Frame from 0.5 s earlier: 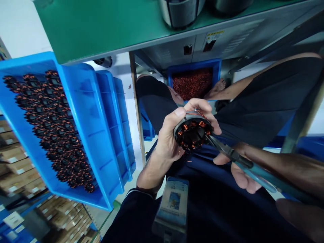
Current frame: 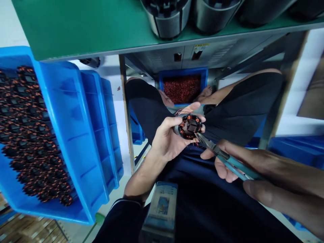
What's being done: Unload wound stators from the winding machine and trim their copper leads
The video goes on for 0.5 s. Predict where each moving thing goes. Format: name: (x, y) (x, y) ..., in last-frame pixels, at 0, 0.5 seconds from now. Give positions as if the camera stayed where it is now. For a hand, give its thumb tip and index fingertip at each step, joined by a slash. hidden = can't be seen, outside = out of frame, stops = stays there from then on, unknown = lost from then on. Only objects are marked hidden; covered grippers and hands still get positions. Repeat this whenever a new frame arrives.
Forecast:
copper-wound stator: (190, 126) (203, 126)
left hand: (184, 111)/(198, 105) (184, 92)/(219, 105)

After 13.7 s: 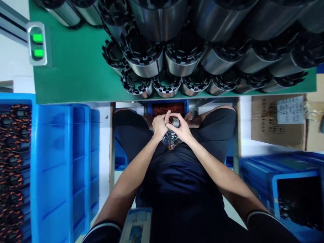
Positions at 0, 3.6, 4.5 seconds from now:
copper-wound stator: (173, 122) (153, 129) (171, 159)
left hand: (171, 110)/(167, 121) (166, 124)/(167, 122) (204, 193)/(189, 152)

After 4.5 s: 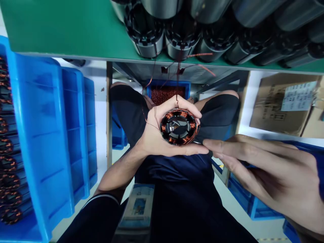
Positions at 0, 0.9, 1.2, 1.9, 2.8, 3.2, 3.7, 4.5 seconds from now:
copper-wound stator: (179, 127) (179, 139) (174, 140) (174, 129) (176, 115) (156, 92) (155, 100) (171, 132)
thin metal pick tool: hidden hidden (186, 150) (191, 139) (185, 117) (185, 95) (186, 106) (190, 143)
left hand: (210, 160)/(201, 119) (207, 175)/(195, 134) (206, 174)/(189, 135) (208, 172)/(188, 122) (179, 127)/(184, 116) (164, 99)/(160, 91) (169, 104)/(155, 95) (196, 162)/(184, 123)

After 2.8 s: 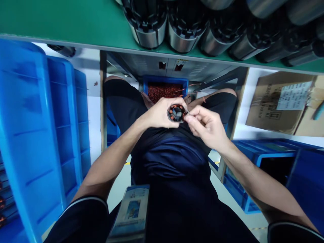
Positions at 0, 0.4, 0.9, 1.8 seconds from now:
copper-wound stator: (176, 113) (154, 89) (154, 97) (172, 131)
thin metal pick tool: (186, 115) (184, 93) (186, 104) (192, 142)
left hand: (179, 125)/(184, 114) (163, 96)/(158, 88) (169, 102)/(153, 92) (199, 162)/(187, 122)
right hand: (187, 118)/(189, 123) (184, 98)/(186, 101) unknown

